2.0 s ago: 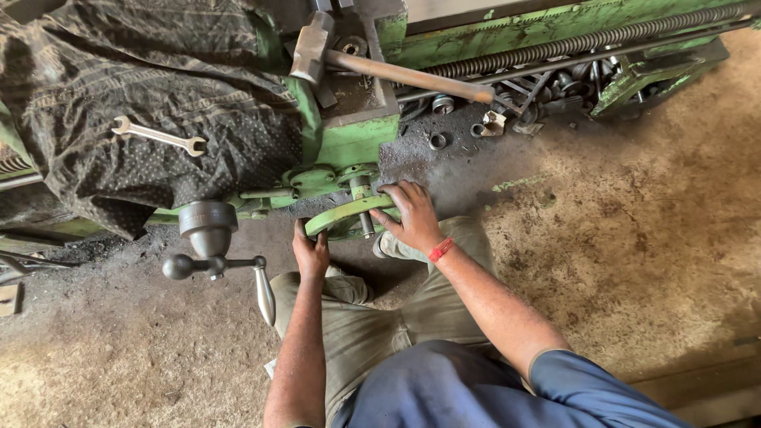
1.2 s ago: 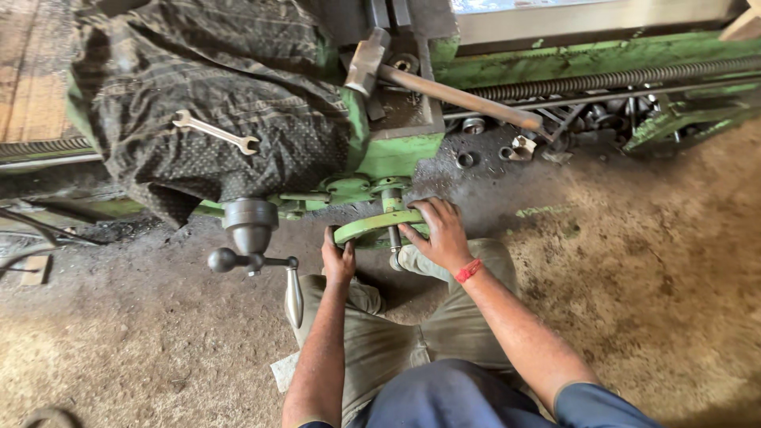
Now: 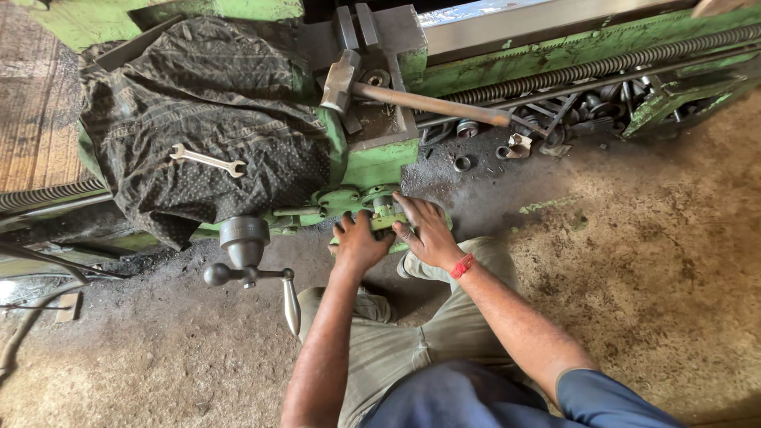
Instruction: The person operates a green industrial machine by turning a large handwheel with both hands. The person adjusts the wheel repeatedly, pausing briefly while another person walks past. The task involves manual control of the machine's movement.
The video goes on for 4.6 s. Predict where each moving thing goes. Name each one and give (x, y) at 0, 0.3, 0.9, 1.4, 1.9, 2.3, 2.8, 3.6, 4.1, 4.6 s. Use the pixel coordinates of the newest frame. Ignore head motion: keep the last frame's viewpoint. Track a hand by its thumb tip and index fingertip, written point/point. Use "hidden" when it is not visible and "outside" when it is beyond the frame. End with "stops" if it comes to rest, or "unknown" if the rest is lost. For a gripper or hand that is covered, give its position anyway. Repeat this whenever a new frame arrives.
left hand: (395, 237)/(364, 210) (386, 236)/(349, 208) (379, 235)/(353, 215) (378, 235)/(350, 215) (378, 235)/(350, 214) (376, 236)/(351, 216) (376, 236)/(352, 220) (371, 239)/(347, 216) stops
right hand: (395, 227)/(396, 192) (407, 231)/(413, 207) (428, 222)/(428, 211) stops

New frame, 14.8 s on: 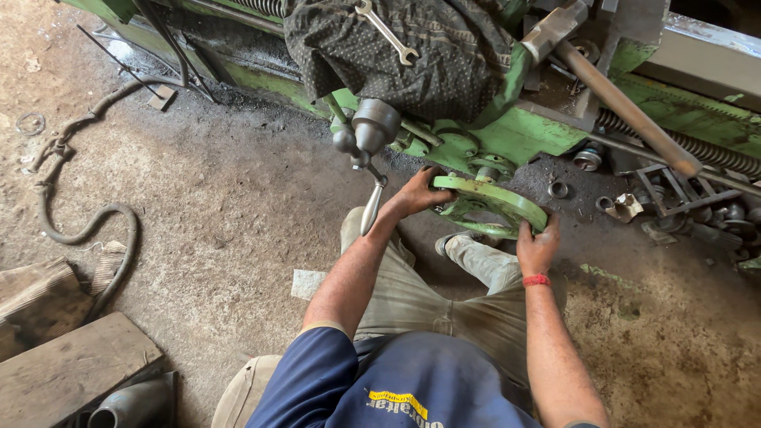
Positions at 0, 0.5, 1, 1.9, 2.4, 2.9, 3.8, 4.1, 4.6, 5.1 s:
green metal handwheel: (487, 204) (486, 204) (475, 198) (497, 205) (471, 198) stops
left hand: (453, 197)/(447, 177) (452, 197)/(444, 173) (445, 197)/(442, 181) (449, 192)/(453, 167) (426, 194)/(416, 158) (431, 193)/(431, 165) stops
right hand: (525, 219)/(536, 211) (510, 221)/(534, 202) (467, 197)/(482, 180) (465, 195)/(484, 174) (506, 210)/(523, 196) (521, 219)/(533, 207) (518, 217)/(532, 206) stops

